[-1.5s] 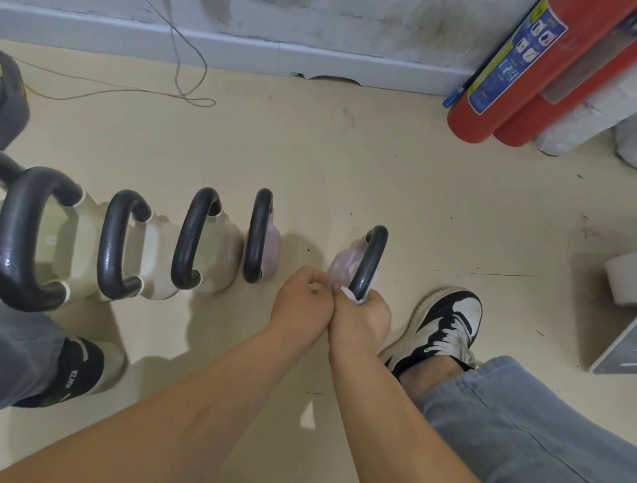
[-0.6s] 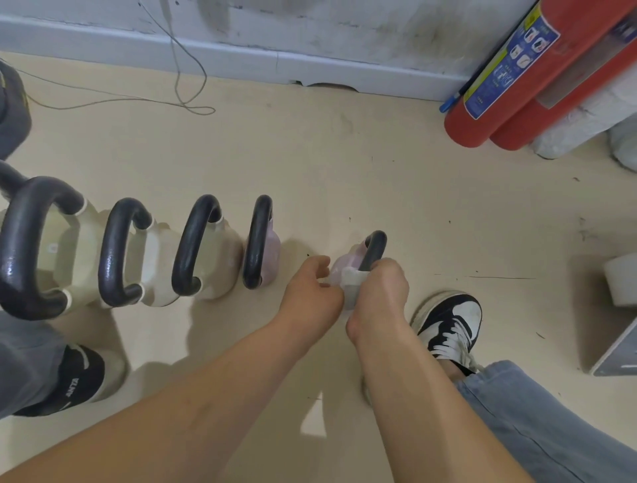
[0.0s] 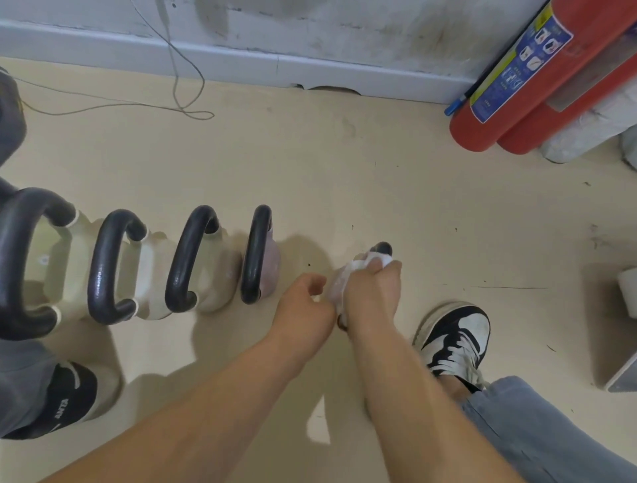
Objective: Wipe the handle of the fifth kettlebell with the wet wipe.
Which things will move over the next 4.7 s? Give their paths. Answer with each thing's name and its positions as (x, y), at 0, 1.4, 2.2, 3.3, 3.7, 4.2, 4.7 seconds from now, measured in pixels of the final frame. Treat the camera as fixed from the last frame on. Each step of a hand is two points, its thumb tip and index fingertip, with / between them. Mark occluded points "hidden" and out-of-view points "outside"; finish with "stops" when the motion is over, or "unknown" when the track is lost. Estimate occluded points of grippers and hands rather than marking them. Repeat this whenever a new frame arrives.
white wet wipe: (358, 269) (387, 234) (362, 272) (359, 263) (340, 306) (392, 267) (369, 282)
small pink kettlebell with black handle: (358, 279) (354, 277) (359, 272) (347, 285) (364, 278) (370, 277) (375, 277)
left hand: (330, 304)/(327, 275) (328, 302)/(327, 282) (319, 321)/(318, 304) (320, 287)/(324, 263) (312, 268)/(325, 245) (384, 257)/(365, 286) (365, 293)/(358, 265)
right hand: (378, 264)/(378, 260) (361, 274)/(367, 252) (353, 283)/(381, 255) (390, 249)/(382, 252) (356, 260)/(362, 272) (408, 291)/(396, 291) (401, 284)/(387, 283)

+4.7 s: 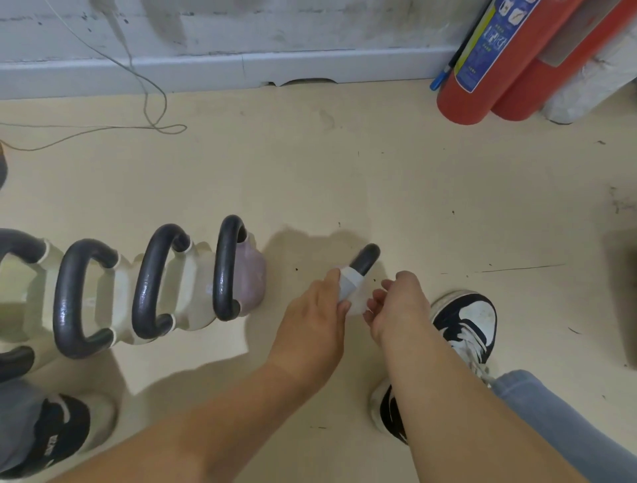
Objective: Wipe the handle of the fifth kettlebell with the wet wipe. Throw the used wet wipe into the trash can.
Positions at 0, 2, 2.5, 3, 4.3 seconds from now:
white wet wipe: (350, 285) (303, 204) (312, 205) (287, 215) outside
small pink kettlebell with black handle: (356, 279) (301, 278) (300, 282) (291, 281) (288, 275)
left hand: (345, 299)/(338, 268) (305, 218)/(311, 231) (311, 210)/(316, 231) (293, 220)/(299, 239) unknown
right hand: (391, 282)/(376, 282) (336, 231)/(321, 245) (321, 248)/(311, 253) (321, 243)/(309, 250) outside

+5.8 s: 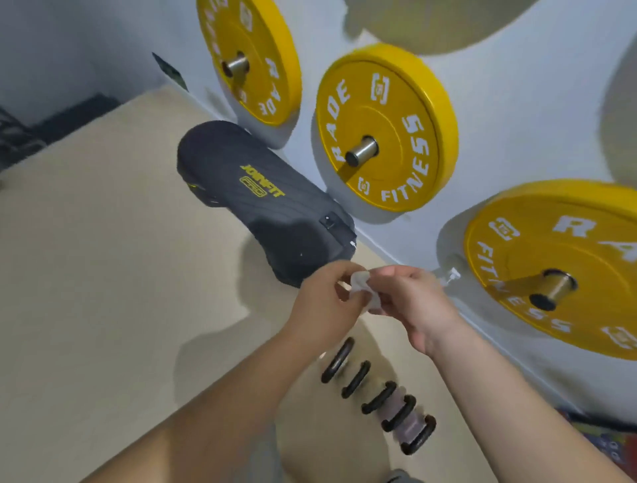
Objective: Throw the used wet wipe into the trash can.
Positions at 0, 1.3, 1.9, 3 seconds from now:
white wet wipe: (364, 288) outside outside hidden
left hand: (369, 290)/(370, 277) outside outside outside
right hand: (368, 285)/(363, 282) outside outside outside

